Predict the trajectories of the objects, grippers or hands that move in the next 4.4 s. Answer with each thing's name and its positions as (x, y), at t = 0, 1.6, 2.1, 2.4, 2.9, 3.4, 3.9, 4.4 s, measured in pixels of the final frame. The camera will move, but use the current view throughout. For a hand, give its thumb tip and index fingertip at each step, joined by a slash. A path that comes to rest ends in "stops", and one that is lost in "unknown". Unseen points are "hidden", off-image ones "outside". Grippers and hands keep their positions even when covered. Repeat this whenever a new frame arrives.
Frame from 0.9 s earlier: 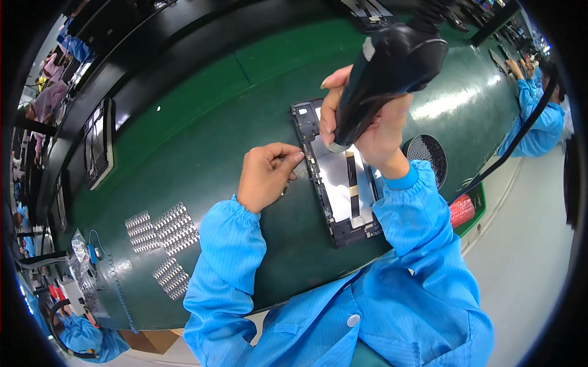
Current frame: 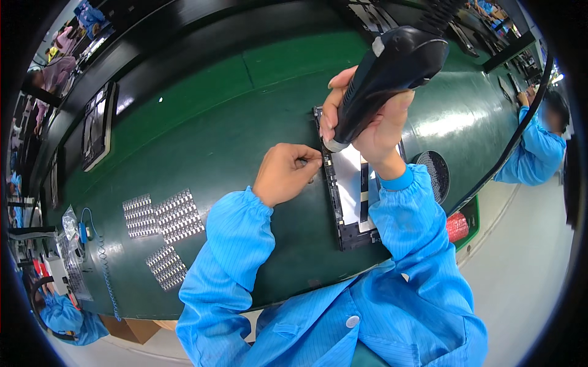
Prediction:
black electric screwdriver: (381, 81) (457, 123) (444, 133) (438, 137) (428, 144) (452, 131) (458, 135) (460, 133)
open black tablet assembly: (370, 16) (370, 16) (370, 16) (370, 16) (370, 16) (370, 16) (370, 16) (358, 5)
strip of small metal brackets: hidden (273, 196) (305, 208) (286, 211) (274, 206) (288, 184) stops
left hand: (318, 163)/(317, 161) (231, 195)/(230, 185) (277, 220)/(268, 211) (260, 218)/(253, 212) (244, 214)/(236, 214) (273, 150)/(273, 142) (343, 53)/(345, 43) (343, 25)/(341, 14)
right hand: (417, 100)/(328, 85) (494, 142)/(428, 97) unknown

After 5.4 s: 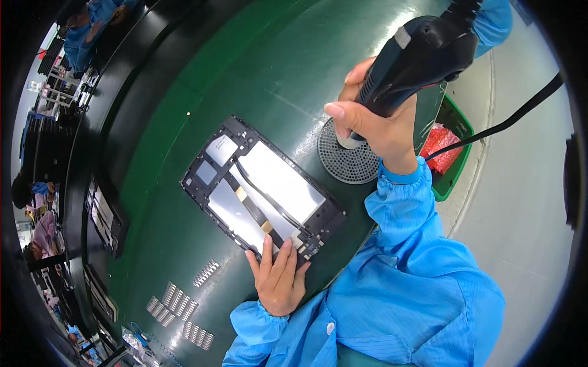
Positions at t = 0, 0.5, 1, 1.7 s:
black electric screwdriver: (404, 73) (392, 69) (403, 81) (153, 240)
open black tablet assembly: (264, 193) (272, 181) (267, 199) (267, 199)
left hand: (303, 268)/(293, 250) (317, 254)/(310, 237) (241, 260)/(240, 255) (212, 234)/(211, 231)
right hand: (330, 106)/(347, 84) (329, 107)/(343, 83) (325, 119)/(341, 90) (156, 266)/(134, 249)

